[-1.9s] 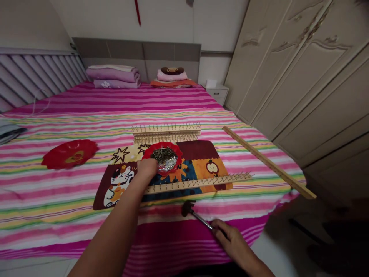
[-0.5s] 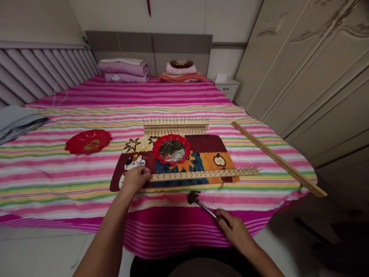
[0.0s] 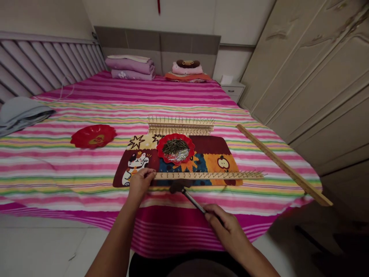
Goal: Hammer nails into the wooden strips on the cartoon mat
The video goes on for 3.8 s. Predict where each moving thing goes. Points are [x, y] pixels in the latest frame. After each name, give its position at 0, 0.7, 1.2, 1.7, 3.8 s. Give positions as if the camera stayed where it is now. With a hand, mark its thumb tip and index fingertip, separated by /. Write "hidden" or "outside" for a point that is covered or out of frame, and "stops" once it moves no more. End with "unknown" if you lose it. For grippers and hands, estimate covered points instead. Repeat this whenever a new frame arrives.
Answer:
claw hammer with black grip: [202, 209] [199, 205] [219, 214] [219, 217] [217, 218]
left hand: [155, 172]/[155, 172] [154, 174]/[154, 172] [169, 157]/[169, 158] [157, 161]/[158, 160] [154, 177]/[153, 176]
right hand: [207, 214]/[202, 214] [205, 207]/[199, 207] [224, 218]/[222, 222] [223, 219]/[220, 222] [220, 222]/[215, 222]

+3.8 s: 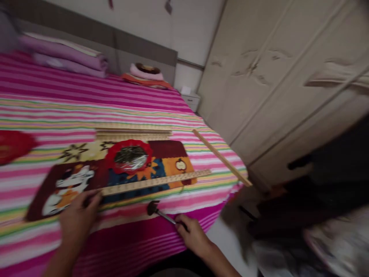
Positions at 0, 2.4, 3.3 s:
claw hammer with black grip: [172, 222] [215, 172] [215, 165]
wooden strip studded with nails: [159, 182] [159, 180] [135, 177]
left hand: [98, 195]/[97, 194] [98, 196]/[91, 191] [57, 189]/[55, 189]
right hand: [177, 225]/[172, 227] [210, 176]/[211, 171] [191, 174]/[193, 168]

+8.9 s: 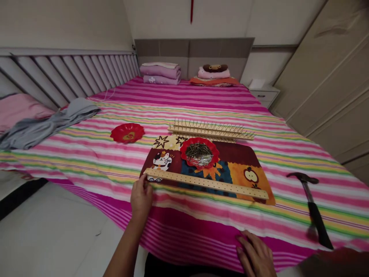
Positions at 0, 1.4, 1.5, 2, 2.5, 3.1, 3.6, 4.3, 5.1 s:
left hand: [148, 184]/[146, 174] [159, 188]/[160, 176] [161, 188]/[161, 176] [166, 189]/[168, 178] [170, 189]/[171, 178] [179, 192]/[181, 181] [183, 193]/[186, 181] [191, 193]/[194, 182] [199, 194]/[203, 184]

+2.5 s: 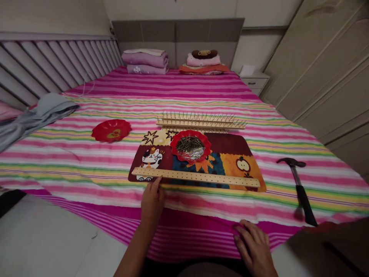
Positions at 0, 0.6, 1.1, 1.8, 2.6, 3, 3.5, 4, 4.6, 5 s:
left hand: [161, 187]/[161, 176] [170, 189]/[172, 178] [175, 190]/[177, 178] [183, 189]/[186, 178] [191, 190]/[195, 178] [197, 191]/[201, 179] [204, 191]/[208, 180] [212, 192]/[216, 180] [217, 193]/[221, 180] [223, 194]/[227, 182]
right hand: [236, 237]/[233, 227] [237, 237]/[233, 227] [238, 236]/[234, 227] [238, 235]/[234, 226] [239, 235]/[234, 227] [240, 235]/[234, 227] [241, 236]/[235, 227] [250, 240]/[243, 228] [254, 237]/[248, 229] [256, 238]/[249, 229]

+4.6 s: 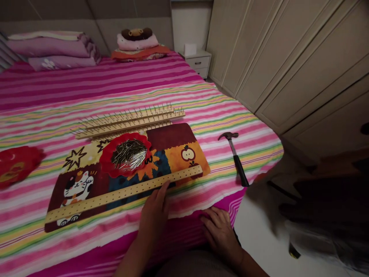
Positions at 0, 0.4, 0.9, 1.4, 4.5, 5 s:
left hand: [165, 198]/[167, 182] [170, 196]/[173, 181] [176, 194]/[180, 179] [182, 191]/[187, 175] unknown
right hand: [205, 224]/[199, 218] [206, 224]/[200, 218] [207, 223]/[201, 218] [207, 223]/[201, 217] [193, 230]/[188, 223] [196, 233]/[190, 228]

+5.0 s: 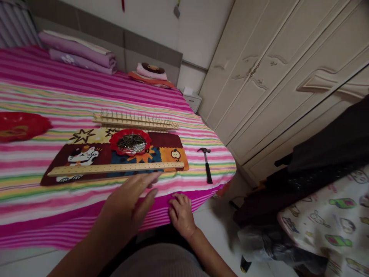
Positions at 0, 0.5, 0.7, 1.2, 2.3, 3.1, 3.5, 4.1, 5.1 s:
claw hammer with black grip: [206, 163] [206, 162] [206, 163] [201, 171] [186, 189] stops
wooden strip with rows of holes: [120, 167] [118, 167] [117, 168] [107, 169] [112, 160] stops
small metal nail: hidden hidden hidden hidden hidden [137, 146] [141, 143] [162, 155] [167, 160]
left hand: [148, 190]/[152, 177] [142, 171]/[144, 166] [142, 170]/[144, 164] [131, 170]/[132, 165] [134, 147]/[135, 147] [135, 147]/[135, 149] [140, 144]/[138, 146] [164, 155]/[161, 156] [167, 160]/[167, 161]
right hand: [172, 208]/[168, 203] [206, 169]/[206, 164] [204, 168]/[203, 162] [200, 170]/[201, 167] [183, 183]/[182, 190] stops

